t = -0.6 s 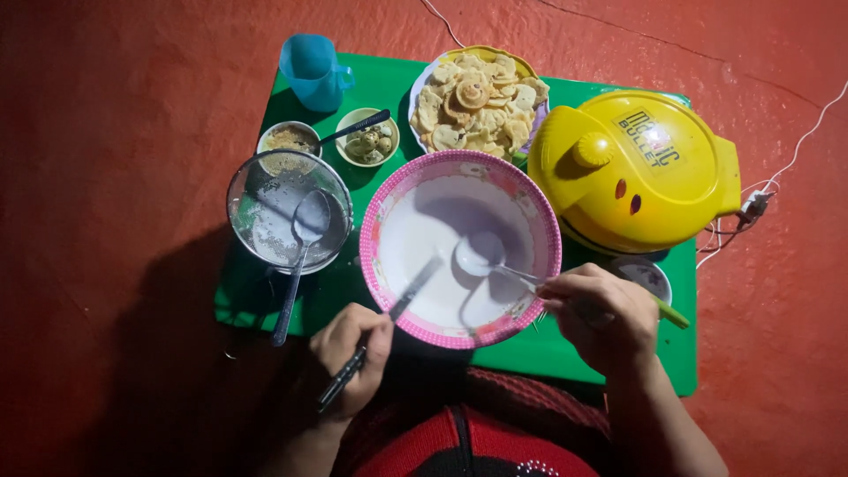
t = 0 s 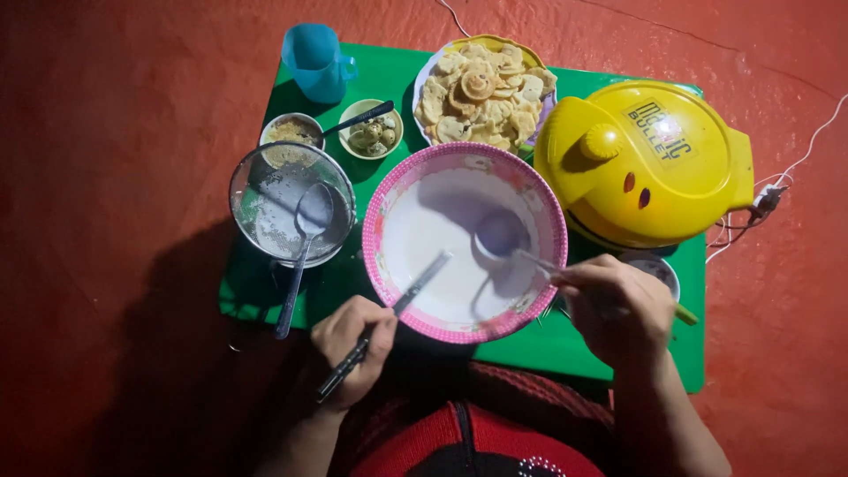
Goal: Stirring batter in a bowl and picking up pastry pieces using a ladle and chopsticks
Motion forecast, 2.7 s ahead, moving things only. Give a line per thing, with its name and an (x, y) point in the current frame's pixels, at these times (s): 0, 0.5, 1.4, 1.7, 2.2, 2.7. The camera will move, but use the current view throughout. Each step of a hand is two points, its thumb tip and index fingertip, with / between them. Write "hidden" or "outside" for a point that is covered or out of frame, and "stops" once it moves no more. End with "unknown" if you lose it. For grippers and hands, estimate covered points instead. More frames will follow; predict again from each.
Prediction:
metal ladle: (527, 258) (499, 241) (511, 280) (489, 238) (482, 256) (515, 280)
pair of black chopsticks: (383, 327) (384, 330) (385, 327) (399, 335) (417, 344) (383, 318)
left hand: (389, 318)/(387, 326) (388, 321)/(386, 329) (397, 321)/(394, 326) (408, 331)/(405, 331) (425, 342)/(421, 347) (393, 311)/(388, 316)
right hand: (558, 284)/(555, 281) (520, 282)/(523, 268) (552, 290)/(552, 284) (512, 280)/(511, 267) (521, 291)/(513, 283) (576, 292)/(564, 282)

